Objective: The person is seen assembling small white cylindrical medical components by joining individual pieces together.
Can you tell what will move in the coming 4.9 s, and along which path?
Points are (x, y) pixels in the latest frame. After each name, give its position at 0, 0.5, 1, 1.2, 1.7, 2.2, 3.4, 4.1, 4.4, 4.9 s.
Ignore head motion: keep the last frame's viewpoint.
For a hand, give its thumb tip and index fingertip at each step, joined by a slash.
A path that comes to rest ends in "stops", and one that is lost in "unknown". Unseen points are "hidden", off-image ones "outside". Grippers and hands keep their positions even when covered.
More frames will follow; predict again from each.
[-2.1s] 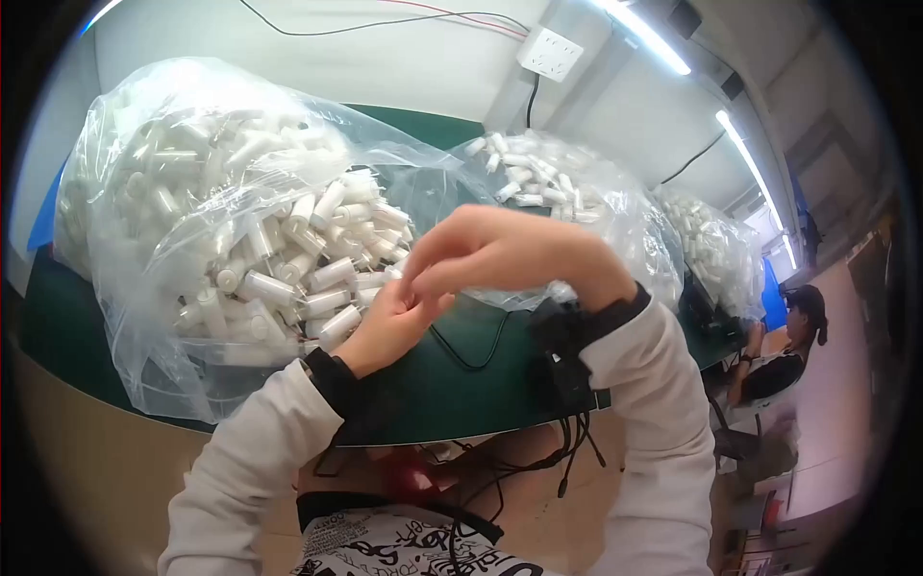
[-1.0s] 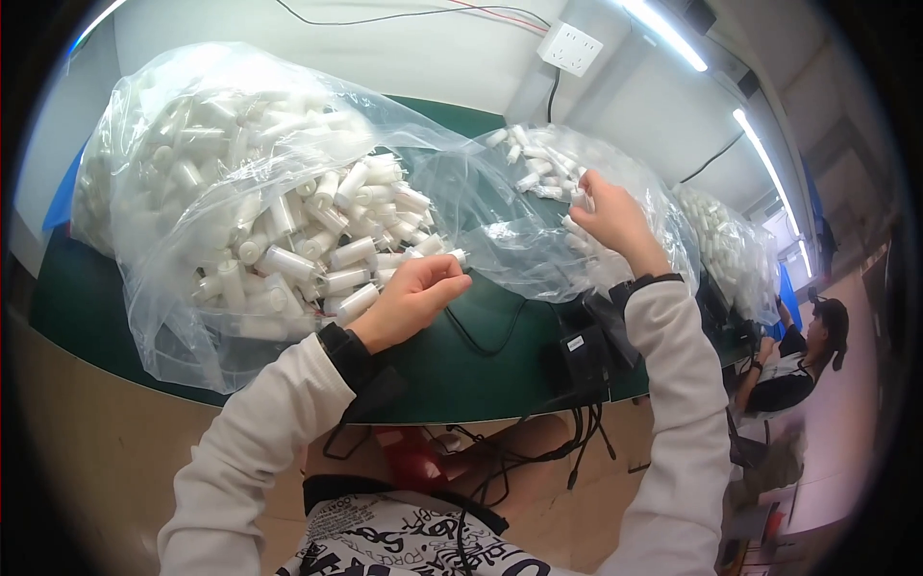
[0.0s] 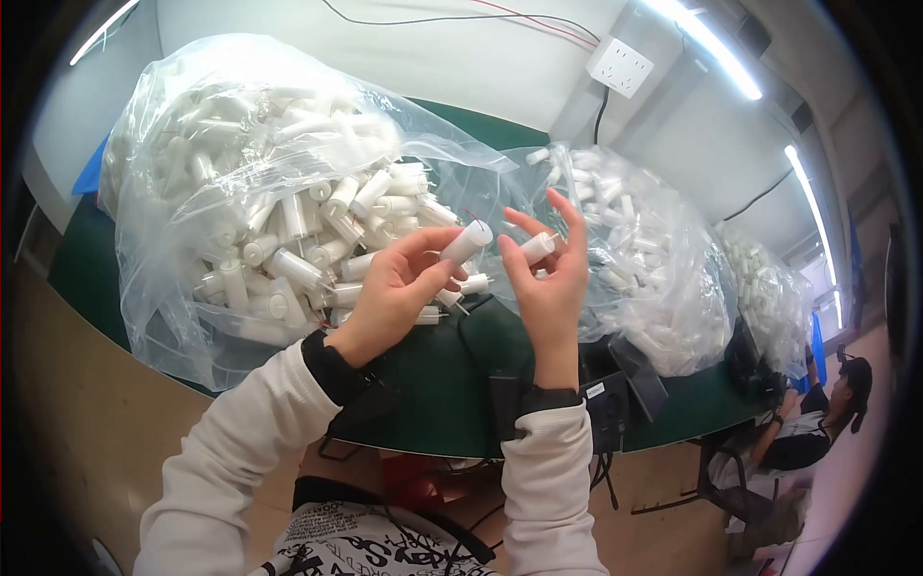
white plastic cylinder with wires: (466, 243) (438, 299) (428, 303) (425, 298) (430, 295) (421, 268) hidden hidden hidden hidden
white plastic cylinder with wires: (537, 248) (527, 247) (492, 251) (493, 262) (506, 269) (510, 261) (389, 226) hidden hidden hidden
left hand: (450, 265)/(461, 230) (436, 281)/(467, 270) (429, 272)/(461, 267) (430, 266)/(460, 261) (426, 255)/(465, 251) (404, 239)/(448, 214) (456, 284)/(462, 244) (456, 290)/(471, 278) (467, 296)/(478, 299) (490, 324)/(480, 328)
right hand: (510, 239)/(538, 203) (517, 234)/(520, 219) (510, 237)/(487, 237) (517, 241)/(478, 246) (524, 241)/(499, 277) (474, 263)/(486, 259) (373, 230)/(377, 226) (247, 84)/(271, 77) (283, 237)/(306, 152) (593, 255)/(596, 251)

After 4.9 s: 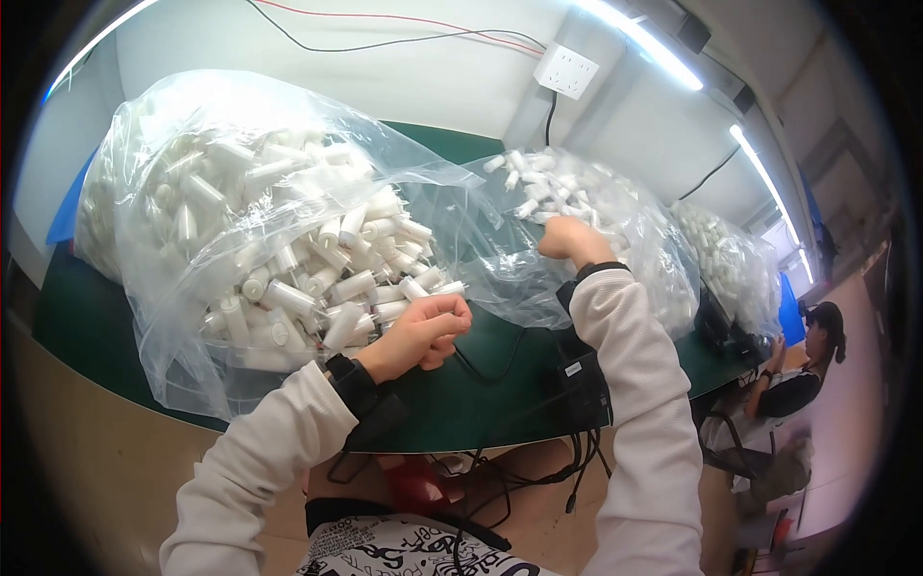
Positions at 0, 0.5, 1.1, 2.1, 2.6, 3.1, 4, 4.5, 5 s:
white plastic cylinder with wires: hidden hidden hidden (425, 249) (433, 270) (428, 284) (418, 293) (420, 298) (425, 297)
white plastic cylinder with wires: hidden hidden hidden (449, 241) (481, 244) (482, 266) (479, 274) stops
left hand: (467, 323)/(458, 328) (458, 315)/(457, 313) (479, 351)/(479, 351) (422, 261)/(412, 235) (428, 284)/(414, 267) (424, 289)/(447, 266) (407, 266)/(435, 291) (409, 268)/(438, 283) (421, 264)/(443, 276)
right hand: (550, 246)/(552, 242) (567, 251)/(563, 236) (544, 233)/(537, 220) (441, 264)/(447, 239) (480, 246)/(486, 231) (496, 246)/(470, 246) (501, 253)/(472, 280) (493, 250)/(479, 280) (492, 250)/(475, 280)

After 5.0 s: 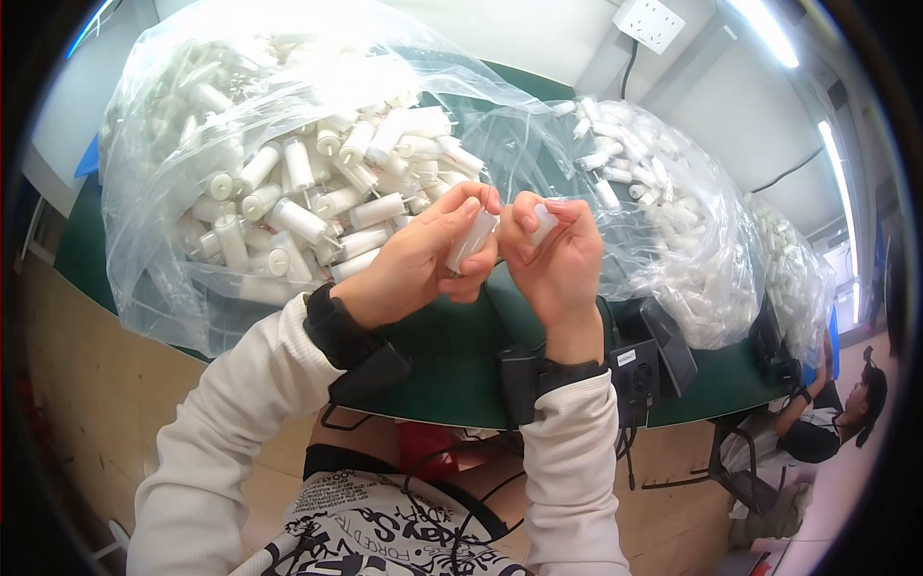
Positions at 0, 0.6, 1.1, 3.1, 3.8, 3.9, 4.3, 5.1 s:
white plastic cylinder with wires: (539, 225) (531, 222) (512, 220) hidden hidden hidden hidden hidden
white plastic cylinder with wires: hidden hidden hidden hidden hidden hidden (593, 176) (481, 201)
left hand: (471, 199)/(497, 218) (449, 183)/(484, 215) (444, 169)/(496, 204) (518, 286)/(474, 306) (519, 281)/(494, 307) (524, 283)/(502, 310) (502, 254)/(498, 275) (475, 195)/(497, 191)
right hand: (561, 198)/(536, 230) (562, 191)/(533, 225) (477, 226)/(481, 189) (609, 198)/(623, 192) (603, 203)/(598, 183) (600, 204)/(598, 185) (599, 189)/(596, 164) (587, 174)/(570, 153)

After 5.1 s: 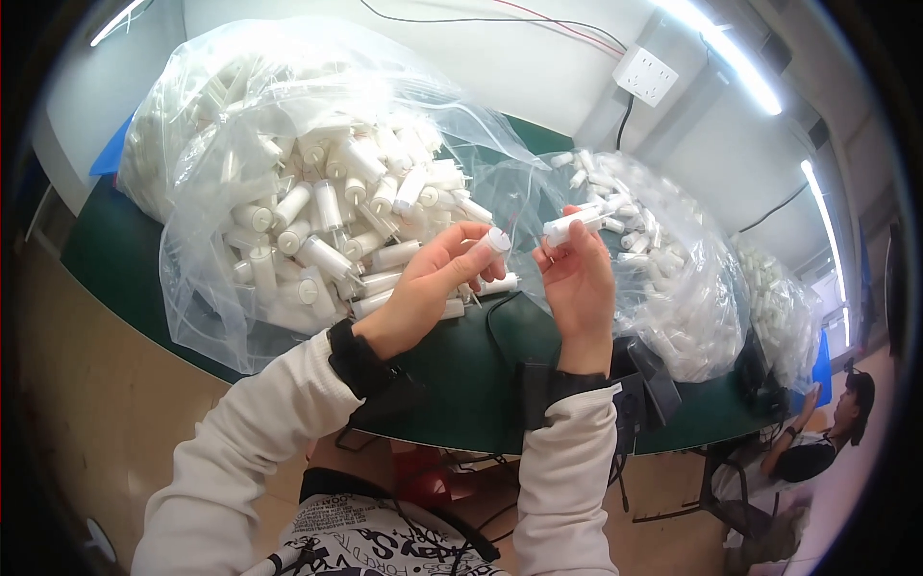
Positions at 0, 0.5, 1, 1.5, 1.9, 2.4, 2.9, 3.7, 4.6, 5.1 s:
white plastic cylinder with wires: (486, 251) (466, 253) (460, 274) (466, 276) (465, 274) (464, 274) (459, 273) (468, 282) (422, 246) (449, 231)
white plastic cylinder with wires: (573, 225) (549, 236) (532, 249) (538, 258) (523, 258) (525, 262) (523, 259) (521, 258) (509, 301) (505, 285)
left hand: (482, 246)/(500, 242) (463, 235)/(484, 232) (460, 240)/(474, 268) (465, 240)/(488, 260) (468, 246)/(485, 258) (466, 245)/(483, 259) (450, 234)/(477, 258) (460, 235)/(497, 259) (418, 215)/(447, 218) (429, 210)/(467, 200)
right hand: (578, 228)/(564, 208) (574, 222)/(538, 214) (556, 229)/(521, 232) (549, 233)/(535, 259) (549, 233)/(524, 257) (550, 237)/(522, 268) (549, 236)/(521, 262) (545, 229)/(512, 254) (470, 293)/(480, 291) (457, 276)/(470, 270)

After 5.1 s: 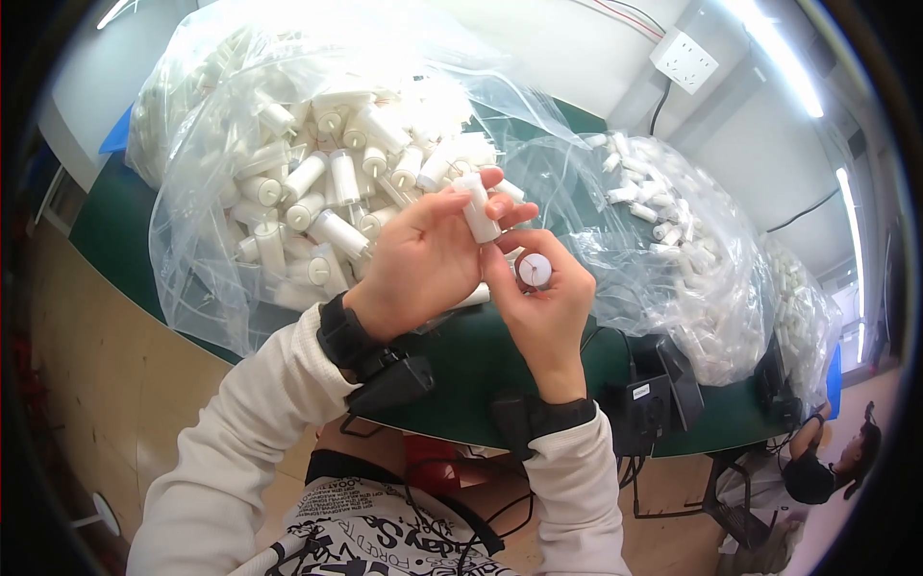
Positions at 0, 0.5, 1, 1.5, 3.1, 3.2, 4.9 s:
white plastic cylinder with wires: (535, 271) (568, 264) hidden hidden hidden hidden hidden
left hand: (456, 183)/(498, 174) (502, 207)/(520, 186) (541, 276)/(568, 275) (529, 319)/(561, 308) (533, 350)/(563, 343) (522, 345)/(548, 339) (530, 388)/(541, 392)
right hand: (484, 257)/(498, 251) (527, 230)/(528, 222) (349, 65)/(345, 74) (219, 88)/(280, 25) (588, 393)/(598, 379) (584, 393)/(594, 379) (606, 199)/(609, 185)

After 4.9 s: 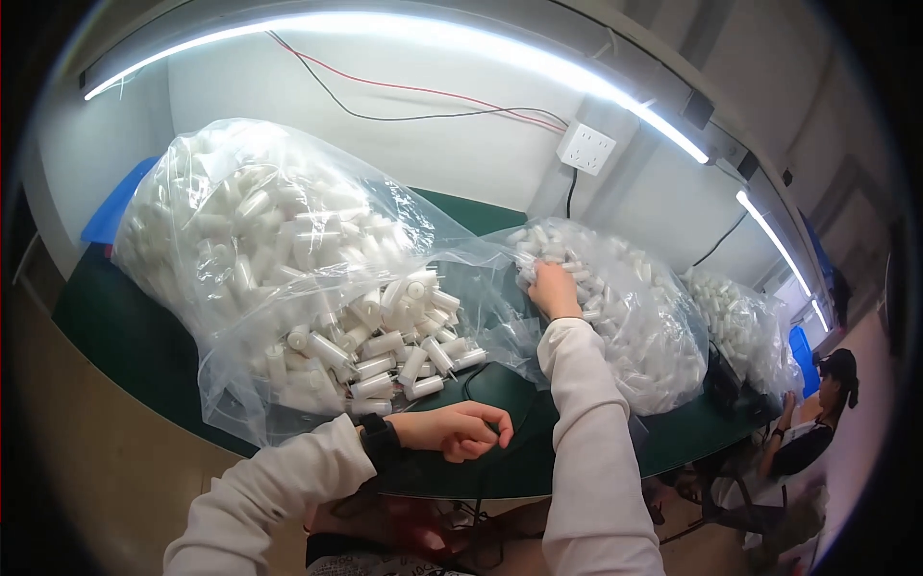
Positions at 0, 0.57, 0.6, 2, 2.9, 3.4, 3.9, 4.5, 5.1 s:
white plastic cylinder with wires: hidden (469, 304) (456, 310) (434, 354) (439, 354) (440, 354) (439, 340) (444, 316) (442, 311)
white plastic cylinder with wires: hidden (518, 319) (506, 323) (477, 327) (499, 337) (491, 335) (486, 330) (510, 346) (496, 334)
left hand: (490, 443)/(500, 445) (450, 317)/(468, 311) (445, 315)/(464, 309) (431, 321)/(450, 342) (432, 322)/(458, 348) (435, 325)/(454, 357) (426, 319)/(449, 339) (444, 327)/(449, 299) (446, 326)/(427, 285)
right hand: (537, 283)/(538, 271) (488, 323)/(505, 324) (473, 327)/(491, 328) (497, 313)/(463, 304) (514, 315)/(495, 342) (511, 314)/(486, 337) (496, 318)/(478, 323) (469, 332)/(472, 329) (469, 336)/(467, 332)

